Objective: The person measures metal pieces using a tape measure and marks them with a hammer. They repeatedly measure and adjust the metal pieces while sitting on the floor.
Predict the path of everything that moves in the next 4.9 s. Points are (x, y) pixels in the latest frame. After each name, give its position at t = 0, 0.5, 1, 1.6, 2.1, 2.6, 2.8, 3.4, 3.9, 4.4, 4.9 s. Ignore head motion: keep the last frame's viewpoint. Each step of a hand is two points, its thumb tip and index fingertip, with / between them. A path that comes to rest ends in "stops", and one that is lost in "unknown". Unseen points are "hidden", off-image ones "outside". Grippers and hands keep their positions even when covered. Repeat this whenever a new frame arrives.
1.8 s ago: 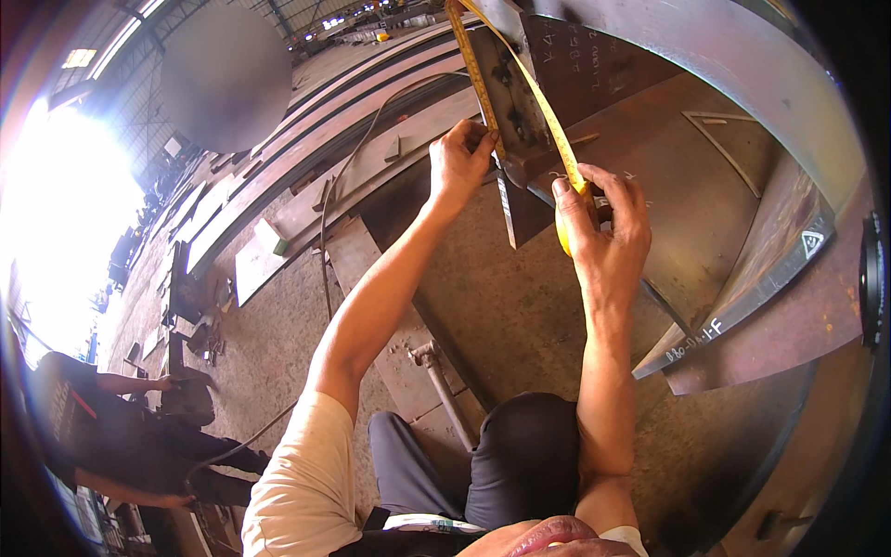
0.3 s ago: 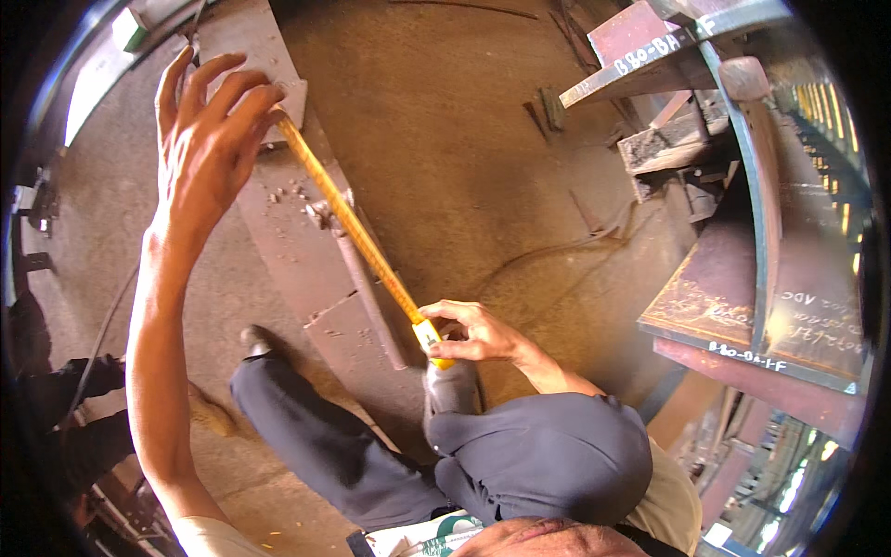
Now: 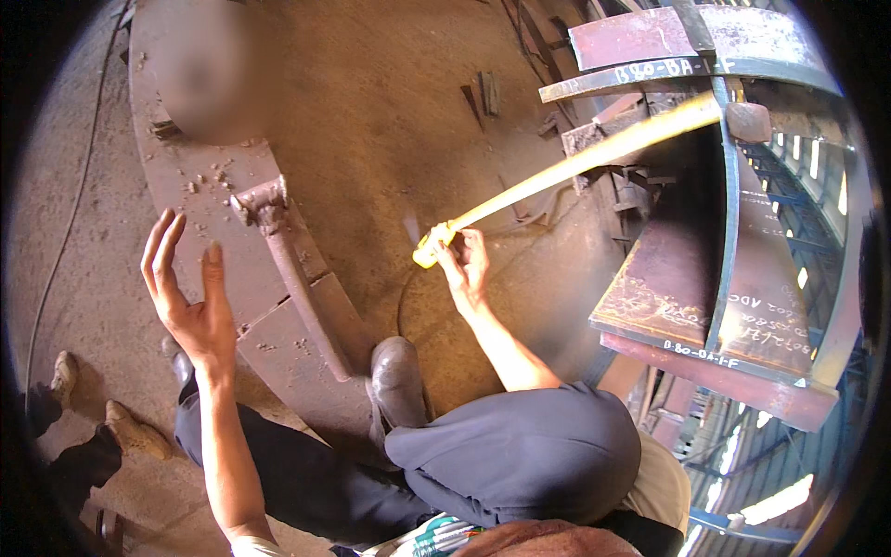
yellow tape measure: (432, 246) (443, 173) (439, 157) (439, 146) (439, 146) (435, 147) (432, 159) (514, 485) (465, 543) outside outside
left hand: (210, 244)/(179, 214) (173, 248)/(162, 230) (161, 251)/(151, 230) (162, 250)/(153, 231) (162, 251)/(150, 230) (161, 251)/(149, 230) (153, 241)/(140, 225) (210, 486)/(185, 464) outside/(525, 357) (207, 446)/(198, 441) (139, 469)/(131, 452)
right hand: (437, 245)/(446, 231) (456, 168)/(466, 166) (452, 151)/(464, 150) (452, 138)/(466, 138) (453, 138)/(467, 137) (449, 140)/(463, 139) (448, 156)/(464, 147) (524, 477)/(514, 456) outside outside outside

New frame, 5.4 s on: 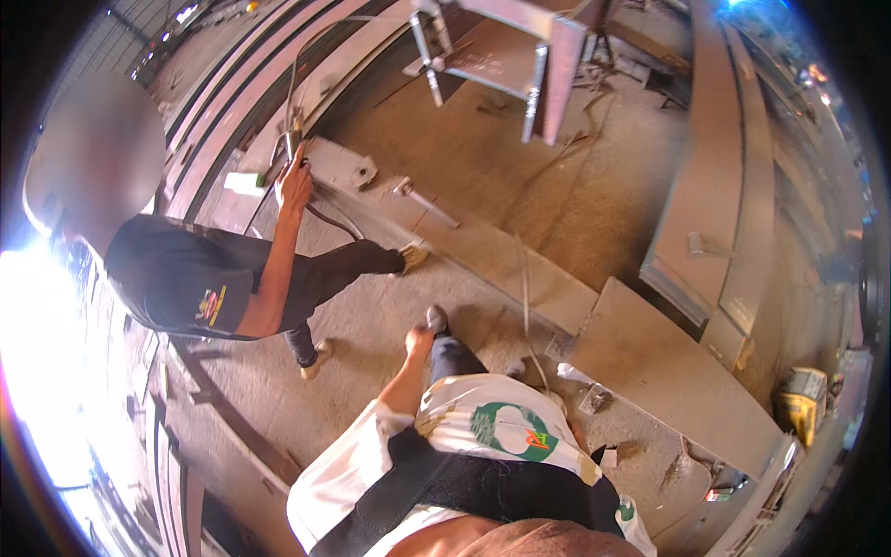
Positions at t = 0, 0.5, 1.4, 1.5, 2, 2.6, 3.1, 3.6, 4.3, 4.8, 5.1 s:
yellow tape measure: (561, 392) (597, 397) (572, 431) (586, 431) (584, 429) (543, 437) (524, 438) (512, 446) hidden hidden hidden
left hand: (437, 327)/(431, 327) (442, 376)/(438, 378) (521, 385)/(517, 375) (539, 393)/(535, 384) (481, 344)/(479, 345) (421, 377)/(415, 371) (398, 384)/(395, 386) (415, 379)/(412, 374) (407, 387)/(404, 385) (417, 400)/(413, 398) (418, 399)/(415, 397)
right hand: (567, 426)/(574, 417) (596, 383)/(594, 386) (573, 416)/(573, 410) (584, 419)/(584, 413) (584, 412)/(584, 412) (544, 429)/(544, 429) (536, 429)/(533, 437) (527, 436)/(525, 441) (517, 448)/(519, 441) (530, 447)/(529, 447) (522, 457)/(527, 450)

